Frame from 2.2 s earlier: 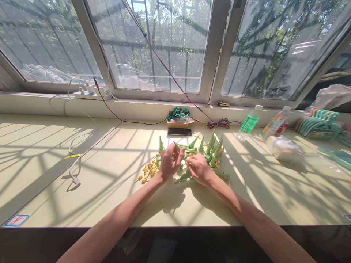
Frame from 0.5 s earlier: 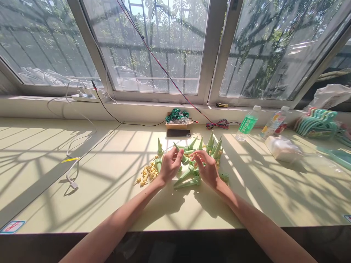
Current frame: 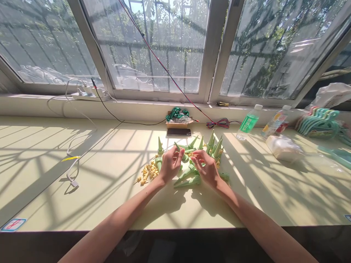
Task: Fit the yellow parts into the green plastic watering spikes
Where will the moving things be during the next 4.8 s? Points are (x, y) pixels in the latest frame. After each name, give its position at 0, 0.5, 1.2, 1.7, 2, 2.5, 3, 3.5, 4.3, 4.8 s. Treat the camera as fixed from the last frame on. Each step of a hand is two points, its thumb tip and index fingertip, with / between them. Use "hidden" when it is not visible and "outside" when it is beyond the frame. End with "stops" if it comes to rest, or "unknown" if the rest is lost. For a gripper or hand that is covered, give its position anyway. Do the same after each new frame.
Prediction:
green plastic watering spike: (179, 150) (180, 152) (181, 152) (182, 153) (183, 154) stops
left hand: (185, 151)/(184, 154) (186, 153)/(184, 155) (186, 154)/(185, 156) (188, 155)/(186, 158) (188, 155)/(186, 158) (188, 156)/(186, 159) (189, 156)/(187, 160) (188, 156)/(185, 159) (188, 160)/(189, 156) (188, 159)/(189, 155)

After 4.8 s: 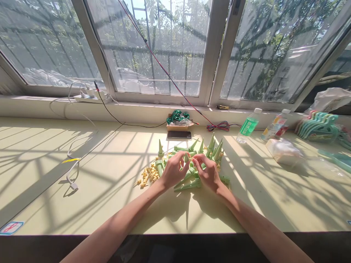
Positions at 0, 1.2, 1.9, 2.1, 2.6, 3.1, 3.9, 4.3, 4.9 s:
green plastic watering spike: (186, 158) (185, 159) (185, 160) (185, 160) (185, 160) (187, 160) (190, 159) (192, 162) (192, 165)

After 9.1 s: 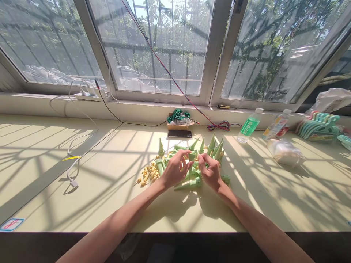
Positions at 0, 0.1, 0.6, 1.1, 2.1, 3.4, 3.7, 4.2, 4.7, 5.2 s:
left hand: (191, 162)/(191, 155) (191, 162)/(191, 155) (192, 162)/(192, 155) (192, 161)/(192, 155) (190, 161)/(193, 154) (187, 155)/(184, 173) (191, 158)/(189, 164) (192, 162)/(193, 160) (192, 161)/(193, 157) (189, 155)/(188, 173)

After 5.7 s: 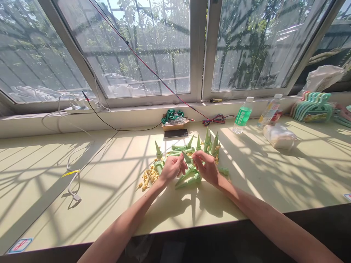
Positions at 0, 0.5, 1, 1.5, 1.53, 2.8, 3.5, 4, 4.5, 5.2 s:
green plastic watering spike: (187, 159) (190, 163) (191, 165) (190, 154) (191, 153) (189, 156) (191, 153) (191, 163) (188, 154) (190, 159)
left hand: (186, 153)/(187, 171) (189, 156)/(188, 167) (190, 161)/(188, 158) (190, 160)/(188, 155) (190, 160)/(188, 156) (192, 163)/(193, 161) (186, 156)/(186, 156) (188, 157)/(184, 171) (192, 163)/(186, 165) (191, 162)/(192, 156)

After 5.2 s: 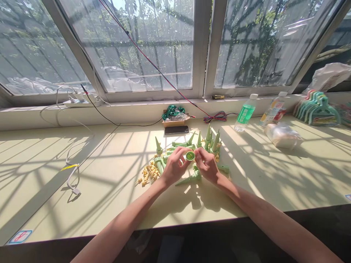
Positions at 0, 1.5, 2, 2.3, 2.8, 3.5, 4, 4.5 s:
left hand: (191, 159)/(192, 153) (192, 159)/(195, 152) (191, 157)/(192, 150) (188, 152)/(190, 164) (190, 154)/(187, 164) (193, 161)/(193, 156) (193, 161)/(195, 154) (186, 159)/(195, 152)

